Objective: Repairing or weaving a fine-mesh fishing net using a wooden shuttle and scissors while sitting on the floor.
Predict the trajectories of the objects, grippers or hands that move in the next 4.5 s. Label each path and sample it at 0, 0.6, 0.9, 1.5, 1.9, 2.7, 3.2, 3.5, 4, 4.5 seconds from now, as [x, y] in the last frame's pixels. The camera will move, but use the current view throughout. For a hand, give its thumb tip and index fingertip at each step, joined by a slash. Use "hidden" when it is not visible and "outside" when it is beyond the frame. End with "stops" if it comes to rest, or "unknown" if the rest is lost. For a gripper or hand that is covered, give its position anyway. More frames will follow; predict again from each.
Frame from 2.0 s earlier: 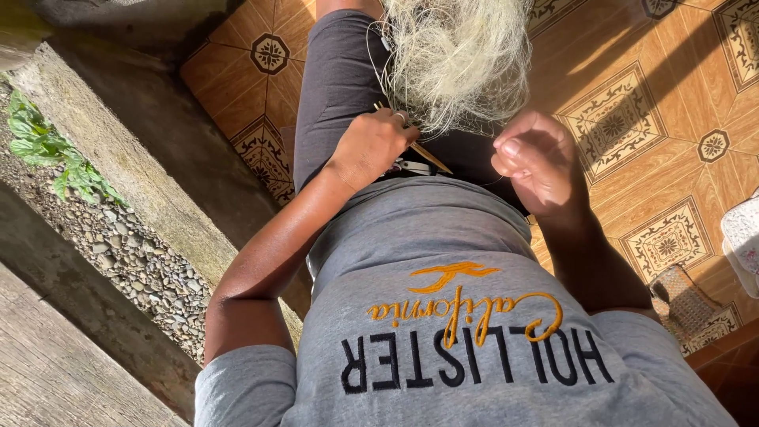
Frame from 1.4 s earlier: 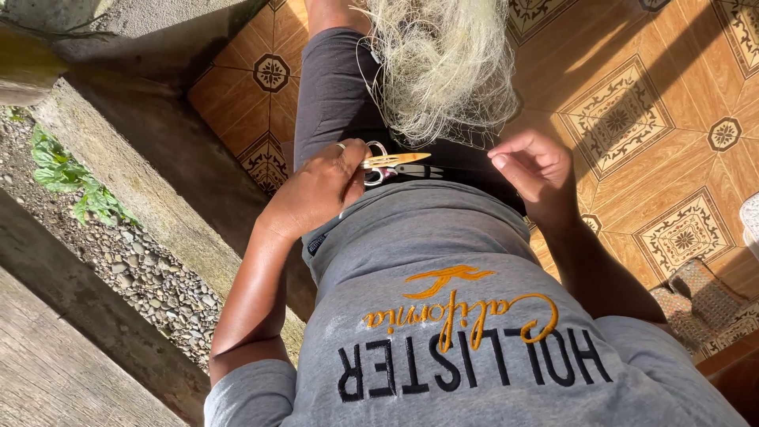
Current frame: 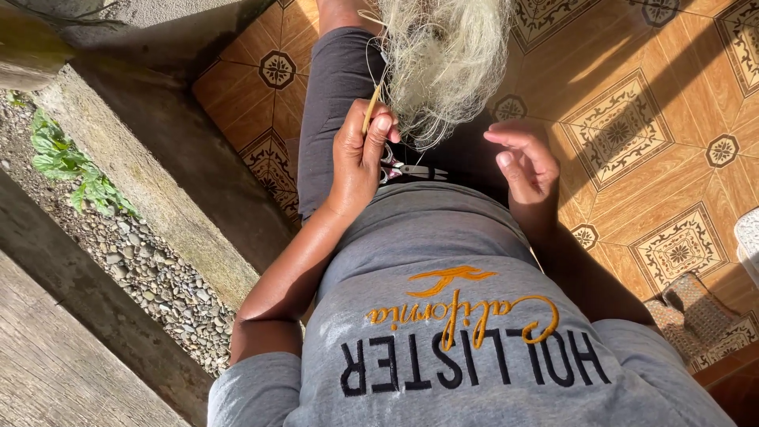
wooden netting shuttle: [370, 111] [373, 135] [359, 119] [403, 106] [386, 135] [376, 135] [367, 133] [362, 155] [381, 173] [412, 187]
pale fine-mesh fishing net: [446, 64] [435, 64] [438, 76] [454, 83] [455, 82] [459, 83] [460, 85] [460, 80] [470, 82] [469, 77]
left hand: [388, 116]/[397, 121] [390, 137]/[395, 135] [382, 127]/[390, 128] [417, 121]/[418, 123] [405, 135]/[413, 138] [398, 136]/[409, 138] [387, 134]/[398, 136] [388, 146]/[396, 146] [404, 165]/[414, 164] [427, 183]/[438, 178]
right hand: [500, 154]/[485, 137] [415, 138]/[423, 135] [501, 135]/[510, 133] [502, 152]/[502, 116] [506, 139]/[510, 138] [501, 140]/[531, 108] [515, 148]/[569, 112] [503, 149]/[492, 162] [504, 146]/[463, 136] [475, 136]/[466, 131]

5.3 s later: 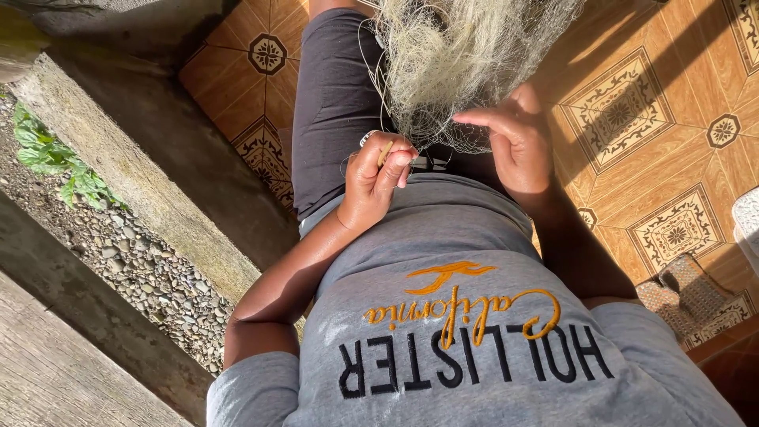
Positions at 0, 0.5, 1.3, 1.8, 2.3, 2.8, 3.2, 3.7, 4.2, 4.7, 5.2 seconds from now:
wooden netting shuttle: [383, 155] [399, 167] [377, 130] [356, 93] [347, 103] [355, 133] [369, 149] [379, 160] [376, 155] [389, 140] [359, 104]
left hand: [406, 153]/[414, 154] [422, 167]/[428, 168] [397, 128]/[398, 136] [384, 99]/[394, 100] [372, 109]/[379, 106] [378, 125]/[390, 130] [392, 142]/[401, 146] [402, 152]/[409, 154] [397, 147]/[404, 151] [406, 136]/[412, 133] [349, 140]/[346, 99]
right hand: [498, 112]/[463, 120] [471, 117]/[456, 113] [472, 87]/[484, 87] [515, 92]/[517, 88] [565, 162]/[587, 145] [493, 158]/[477, 143] [491, 160]/[464, 140] [462, 164]/[453, 155] [480, 159]/[475, 155] [492, 162]/[485, 162] [493, 155]/[488, 156]

